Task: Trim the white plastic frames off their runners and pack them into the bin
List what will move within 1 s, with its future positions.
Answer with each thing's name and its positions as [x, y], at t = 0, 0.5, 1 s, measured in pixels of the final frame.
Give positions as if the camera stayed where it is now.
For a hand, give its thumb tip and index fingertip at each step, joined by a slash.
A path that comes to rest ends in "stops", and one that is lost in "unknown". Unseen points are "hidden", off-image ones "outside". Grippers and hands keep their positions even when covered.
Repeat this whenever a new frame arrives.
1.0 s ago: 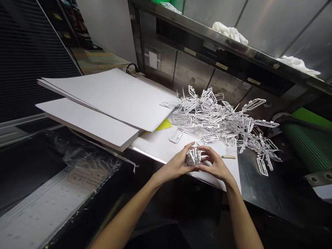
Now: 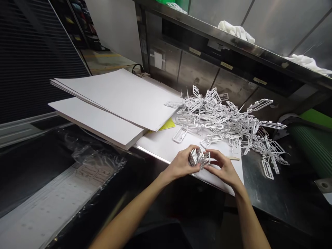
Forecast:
left hand: [199, 166]/[200, 151] [203, 171]/[202, 151] [205, 171]/[207, 151]

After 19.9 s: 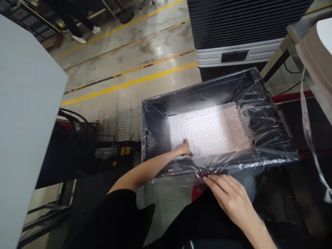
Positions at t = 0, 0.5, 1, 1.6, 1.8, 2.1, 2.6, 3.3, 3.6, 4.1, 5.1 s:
stack of white plastic frames: [191, 147] [192, 147] [192, 146] [188, 144] [185, 140] [187, 142] [190, 145] stops
left hand: [193, 152]/[190, 149] [194, 151]/[190, 149] [194, 152]/[191, 150] [189, 143]/[186, 140] [185, 132]/[181, 127] [187, 136]/[184, 132] [191, 140]/[188, 138] [190, 140]/[187, 138] [192, 147]/[189, 146] [192, 147]/[189, 148] [190, 142]/[187, 140]
right hand: [217, 184]/[205, 178] [223, 143]/[219, 139] stops

